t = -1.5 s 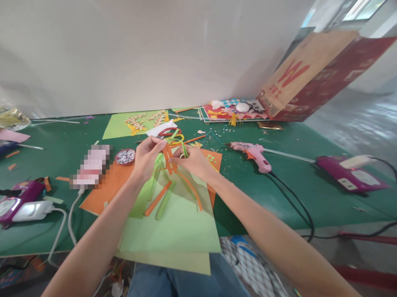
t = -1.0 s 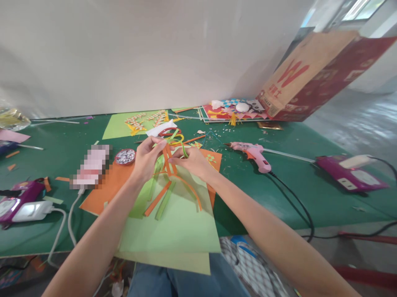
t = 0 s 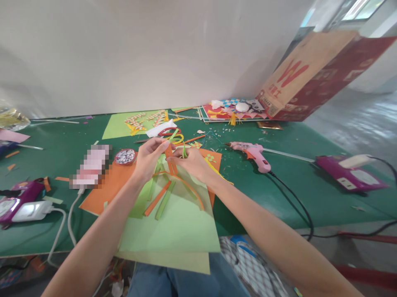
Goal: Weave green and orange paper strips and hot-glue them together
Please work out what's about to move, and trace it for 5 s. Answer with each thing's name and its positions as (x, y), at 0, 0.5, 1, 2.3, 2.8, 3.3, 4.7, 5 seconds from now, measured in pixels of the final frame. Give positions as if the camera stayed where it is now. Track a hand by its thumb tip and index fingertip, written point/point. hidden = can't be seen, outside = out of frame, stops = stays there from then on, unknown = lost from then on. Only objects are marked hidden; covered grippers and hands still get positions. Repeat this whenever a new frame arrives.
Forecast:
woven bunch of green and orange paper strips: (169, 152) (165, 150) (163, 149) (156, 146) (157, 145) (161, 148) (163, 151) (163, 151)
folded orange paper strip: (158, 199) (158, 199) (158, 199) (157, 198) (168, 149) (193, 144) (203, 131) (204, 129)
left hand: (170, 141)/(168, 146) (166, 138)/(163, 146) (163, 136)/(160, 144) (154, 133)/(153, 139) (155, 133)/(154, 140) (159, 137)/(158, 141) (163, 142)/(164, 146) (164, 144)/(165, 147)
right hand: (163, 158)/(171, 163) (164, 158)/(171, 165) (166, 163)/(169, 167) (166, 187)/(165, 190) (175, 157)/(180, 157) (207, 122)/(205, 122) (207, 122)/(207, 124) (206, 123)/(207, 125)

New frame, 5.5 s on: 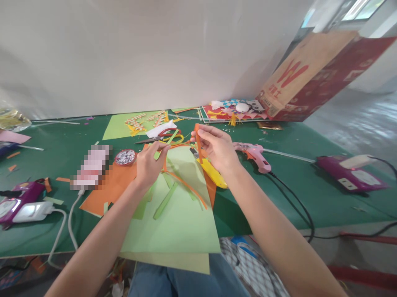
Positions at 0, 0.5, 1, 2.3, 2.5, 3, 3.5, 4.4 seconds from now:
folded orange paper strip: (198, 143) (186, 152) (176, 150) (179, 161) (177, 161) (177, 158) hidden hidden
left hand: (167, 146)/(169, 149) (170, 146)/(172, 151) (166, 140)/(164, 145) (171, 143)/(170, 147) (171, 144)/(170, 147) (172, 143)/(169, 147) (173, 144)/(170, 148) (175, 146)/(172, 152)
right hand: (198, 130)/(199, 127) (182, 142)/(180, 135) (179, 141)/(183, 146) (172, 151)/(172, 157) (172, 152)/(171, 157) (172, 155)/(177, 160) (167, 155)/(181, 166) (172, 150)/(173, 148)

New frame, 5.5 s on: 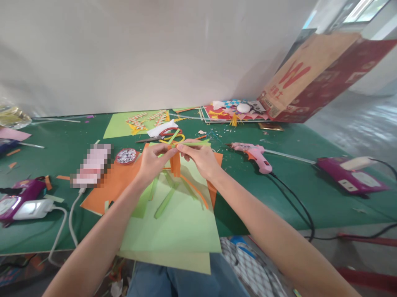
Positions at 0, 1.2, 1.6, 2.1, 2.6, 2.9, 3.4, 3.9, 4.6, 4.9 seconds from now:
left hand: (181, 148)/(173, 156) (174, 146)/(176, 147) (172, 145)/(174, 145) (172, 142)/(176, 144) (175, 146)/(174, 150) (174, 145)/(173, 151) (174, 147)/(172, 152) (175, 145)/(173, 153) (172, 144)/(170, 152) (171, 146)/(171, 153)
right hand: (176, 145)/(179, 150) (176, 144)/(182, 152) (174, 146)/(180, 155) (175, 147)/(181, 154) (175, 148)/(179, 154) (174, 147)/(179, 154) (176, 146)/(183, 152) (177, 145)/(187, 155) (171, 151)/(175, 155) (168, 154)/(181, 162)

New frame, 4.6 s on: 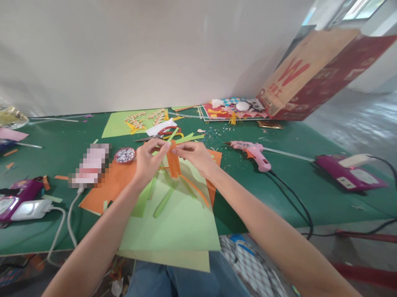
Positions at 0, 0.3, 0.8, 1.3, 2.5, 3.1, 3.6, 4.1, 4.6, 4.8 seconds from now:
woven bunch of green and orange paper strips: (172, 152) (173, 152) (173, 152) (173, 152) (175, 148) (168, 139) (177, 144) (176, 143) (157, 137) (157, 137)
left hand: (170, 143)/(169, 151) (170, 144)/(169, 152) (171, 142)/(169, 152) (177, 144)/(173, 152) (172, 138)/(173, 159) (168, 136)/(166, 151) (176, 143)/(172, 159) (173, 143)/(171, 152) (155, 130)/(154, 138) (154, 130)/(154, 138)
right hand: (169, 150)/(174, 154) (167, 153)/(180, 161) (166, 155)/(171, 162) (166, 156)/(176, 165) (181, 143)/(179, 147) (187, 135)/(191, 133) (175, 142)/(182, 154) (175, 141)/(178, 151) (170, 148)/(170, 151) (167, 169)/(167, 170)

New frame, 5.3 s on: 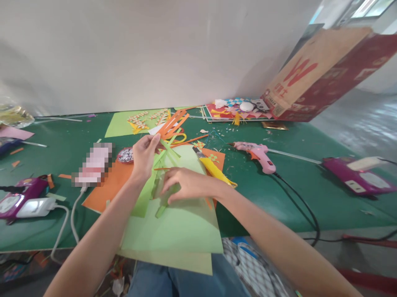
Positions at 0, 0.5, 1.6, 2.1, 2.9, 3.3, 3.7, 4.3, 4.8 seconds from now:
woven bunch of green and orange paper strips: (163, 139) (166, 140) (178, 153) (179, 157) stops
folded green paper strip: (164, 205) (163, 200) (206, 124) (193, 133) (201, 129) (200, 129) (194, 133) stops
left hand: (161, 133)/(160, 142) (166, 136)/(163, 144) (182, 155)/(183, 160) stops
right hand: (167, 203)/(161, 199) (164, 203)/(167, 202) (201, 126)/(203, 128) (190, 137)/(188, 139) (201, 131)/(196, 129) (200, 131)/(196, 129) (195, 135)/(189, 131) (196, 136)/(189, 133) (193, 138)/(190, 131)

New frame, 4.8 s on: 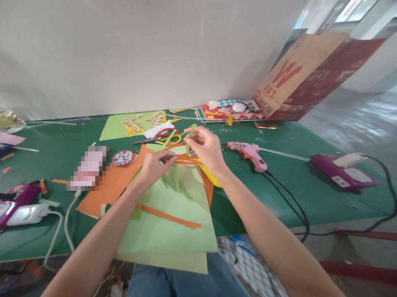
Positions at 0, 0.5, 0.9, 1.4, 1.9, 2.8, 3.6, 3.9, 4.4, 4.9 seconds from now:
woven bunch of green and orange paper strips: (176, 158) (174, 157) (174, 157) (173, 156) (171, 155) (173, 154) (173, 154) (174, 155) (173, 154) (168, 144)
folded green paper strip: (189, 138) (186, 139) (188, 139) (186, 140) (186, 138) (183, 142) (182, 142) (180, 143) (178, 143) (167, 139)
left hand: (177, 157)/(177, 160) (174, 155)/(174, 159) (174, 157)/(175, 160) (171, 154)/(172, 156) (172, 152)/(170, 154) (175, 151)/(173, 153) (177, 153)/(174, 155) (179, 153)/(175, 157) (177, 151)/(173, 154) (163, 140)/(160, 142)
right hand: (187, 140)/(184, 134) (184, 142)/(182, 138) (188, 141)/(184, 138) (185, 143)/(181, 140) (187, 143)/(181, 143) (182, 140)/(180, 144) (181, 142)/(182, 149) (181, 142)/(180, 147) (180, 140)/(180, 150) (197, 128)/(190, 133)

